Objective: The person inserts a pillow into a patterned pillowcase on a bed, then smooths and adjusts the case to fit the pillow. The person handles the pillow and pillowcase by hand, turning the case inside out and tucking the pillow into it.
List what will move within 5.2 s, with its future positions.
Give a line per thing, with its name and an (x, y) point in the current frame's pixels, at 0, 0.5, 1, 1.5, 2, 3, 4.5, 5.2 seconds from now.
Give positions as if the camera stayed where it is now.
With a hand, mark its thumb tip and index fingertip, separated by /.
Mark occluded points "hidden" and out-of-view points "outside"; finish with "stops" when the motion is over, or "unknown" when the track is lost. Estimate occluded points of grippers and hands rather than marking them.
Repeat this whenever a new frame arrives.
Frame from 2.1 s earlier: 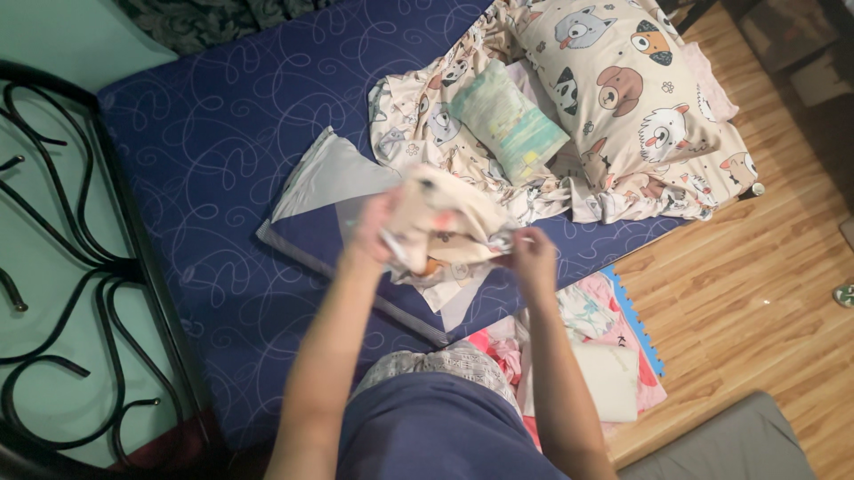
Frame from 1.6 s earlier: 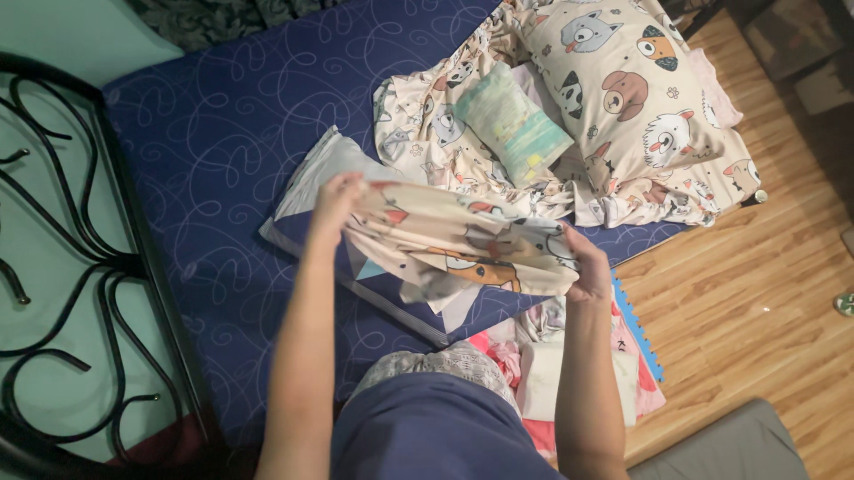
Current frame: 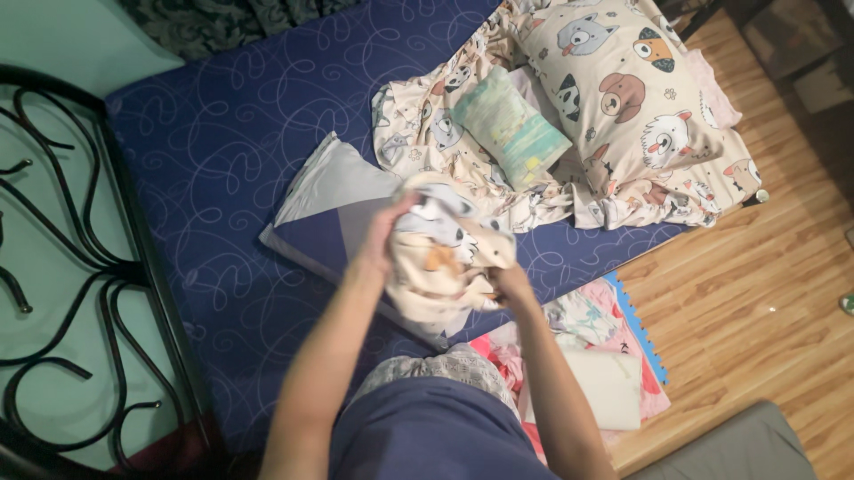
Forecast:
cream dog-print pillowcase: (447, 253) (480, 267) (447, 246) (450, 284) (461, 277) (533, 231) (486, 287) (483, 288)
left hand: (417, 201)/(435, 201) (448, 253)/(447, 229) (394, 224)/(395, 200) (465, 276)/(480, 269) (406, 233)/(434, 227) (481, 298)/(469, 240) (471, 227)/(465, 204) (409, 235)/(399, 237)
right hand: (488, 268)/(486, 257) (524, 254)/(515, 246) (512, 290)/(502, 267) (477, 277)/(493, 273) (499, 272)/(474, 269) (589, 229)/(563, 203) (497, 291)/(486, 273) (578, 312)/(570, 298)

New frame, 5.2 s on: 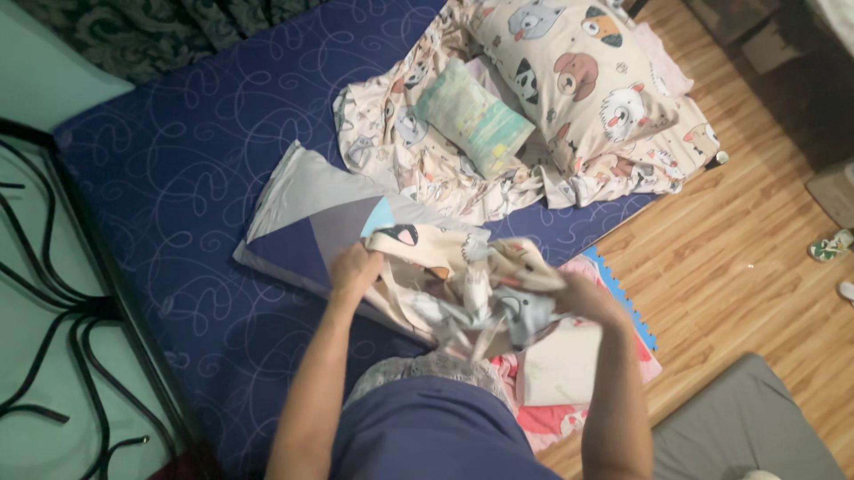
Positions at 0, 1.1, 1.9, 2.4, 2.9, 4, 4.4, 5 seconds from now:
cream dog-print pillowcase: (460, 287) (475, 264) (467, 278) (509, 247) (459, 280) (315, 216) (283, 240) (286, 216)
grey and navy geometric pillow: (350, 237) (350, 237) (350, 237) (350, 237) (350, 237) (350, 237) (350, 237) (298, 159)
left hand: (380, 243)/(371, 247) (386, 231)/(392, 211) (427, 251)/(429, 213) (382, 235)/(385, 205) (358, 284)/(378, 256) (213, 267)/(205, 260) (282, 303)/(282, 284) (276, 283)/(268, 264)
right hand: (554, 298)/(546, 285) (585, 255)/(588, 237) (491, 310)/(491, 290) (561, 261)/(585, 237) (535, 315)/(532, 290) (422, 213)/(422, 181) (418, 248)/(420, 239) (403, 218)/(417, 188)

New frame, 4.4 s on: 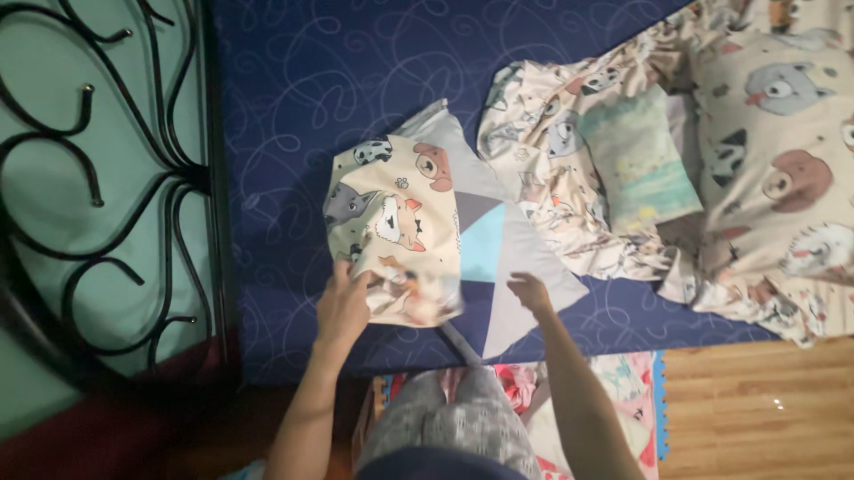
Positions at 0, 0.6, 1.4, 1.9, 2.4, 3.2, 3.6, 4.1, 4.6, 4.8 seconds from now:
cream dog-print pillowcase: (394, 227) (400, 187) (342, 199) (422, 275) (458, 274) (418, 271) (453, 273) (468, 288) (490, 293) (500, 304)
grey and navy geometric pillow: (467, 240) (468, 234) (526, 236) (583, 316) (562, 292) (621, 333) (608, 358) (593, 355) (612, 380) (604, 382)
left hand: (363, 292)/(372, 273) (362, 256)/(363, 231) (282, 246)/(251, 224) (410, 297)/(405, 247) (446, 297)/(438, 255) (462, 270)/(461, 250) (496, 308)/(520, 265) (522, 326)/(533, 280) (553, 325)/(549, 292) (559, 355)/(563, 304)
right hand: (507, 281)/(511, 269) (503, 232)/(532, 208) (545, 262)/(557, 254) (597, 336)/(609, 310) (541, 289)/(580, 243) (678, 357)/(676, 330) (661, 372)/(654, 348) (637, 364)/(630, 346) (598, 389)/(609, 353) (581, 363)/(578, 345)

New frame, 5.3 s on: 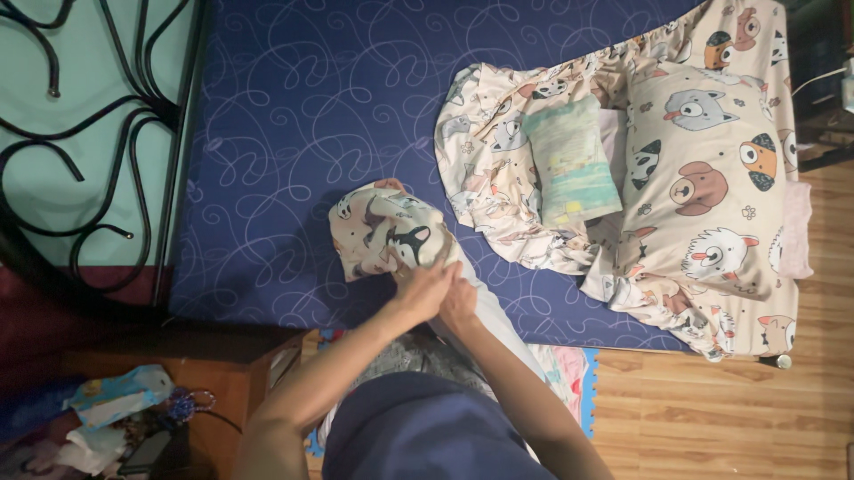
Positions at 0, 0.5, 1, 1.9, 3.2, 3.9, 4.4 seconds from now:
cream dog-print pillowcase: (390, 233) (380, 238) (387, 244) (346, 221) (395, 191) (364, 179) (367, 190)
grey and navy geometric pillow: (487, 327) (490, 334) (493, 335) (459, 327) (410, 325) (422, 359) (416, 352)
left hand: (437, 290)/(451, 264) (422, 287)/(432, 257) (433, 303)/(444, 272) (374, 228)/(374, 208) (379, 265)/(374, 265) (429, 250)/(432, 233) (417, 230)/(441, 184)
right hand: (436, 288)/(444, 270) (418, 290)/(416, 269) (399, 308)/(401, 271) (415, 326)/(429, 321) (453, 269)/(474, 264) (407, 254)/(437, 254) (400, 252)/(434, 234)

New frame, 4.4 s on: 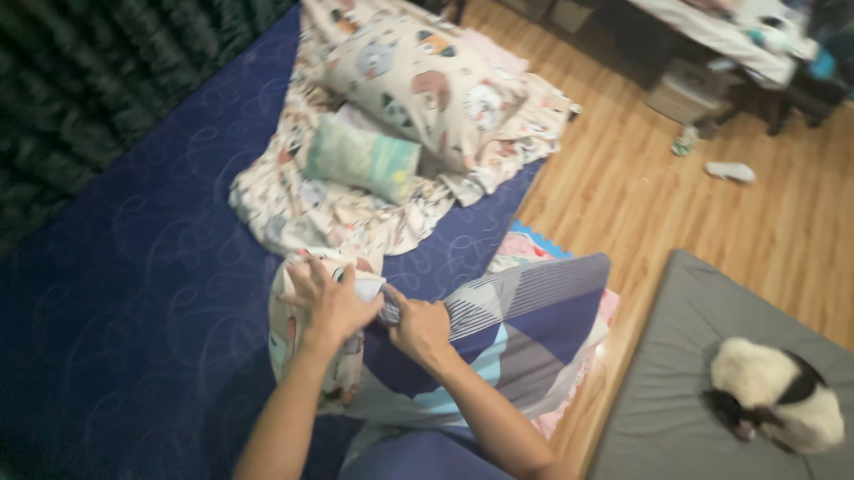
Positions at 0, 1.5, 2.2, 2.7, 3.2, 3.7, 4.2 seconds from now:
cream dog-print pillowcase: (320, 327) (287, 362) (332, 343) (344, 306) (347, 273) (317, 296) (327, 273)
grey and navy geometric pillow: (478, 344) (464, 332) (484, 321) (479, 317) (440, 321) (438, 324) (432, 320)
left hand: (379, 298)/(349, 262) (352, 317)/(339, 297) (438, 332)/(434, 329) (376, 370)/(362, 361) (312, 368)/(292, 365) (371, 312)/(361, 295) (398, 305)/(378, 279)
right hand: (389, 322)/(388, 286) (374, 326)/(374, 300) (405, 330)/(409, 319) (417, 297)/(424, 272) (419, 261)/(418, 248) (394, 341)/(384, 315) (395, 294)/(391, 273)

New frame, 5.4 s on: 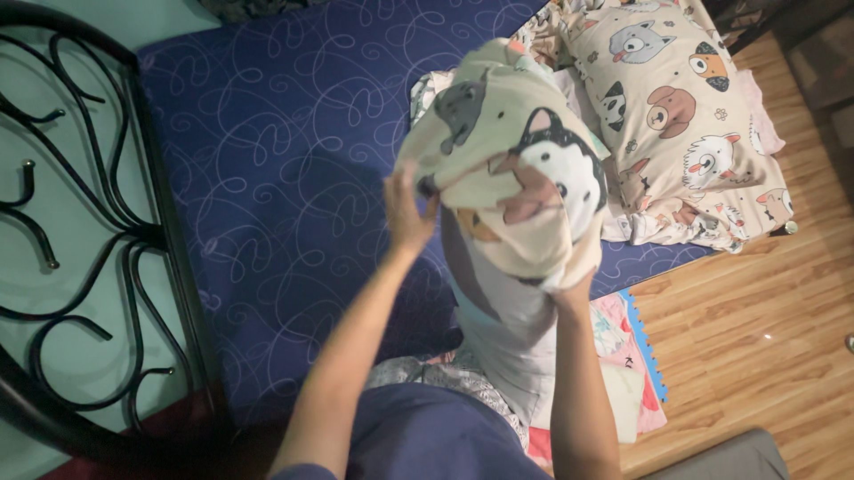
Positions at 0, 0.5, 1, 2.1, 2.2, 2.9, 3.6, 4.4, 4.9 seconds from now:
cream dog-print pillowcase: (514, 167) (470, 151) (449, 165) (453, 144) (456, 134) (462, 137) (462, 146) (468, 177) (488, 161)
grey and navy geometric pillow: (507, 307) (509, 313) (492, 302) (481, 295) (481, 297) (482, 291) (483, 293) (497, 286) (510, 296)
right hand: (541, 233)/(591, 190) (530, 251)/(584, 200) (488, 274)/(520, 223) (487, 240)/(492, 240) (490, 233)/(498, 227) (478, 262)/(497, 230) (517, 242)/(497, 224) (525, 246)/(511, 235) (511, 267)/(511, 252)

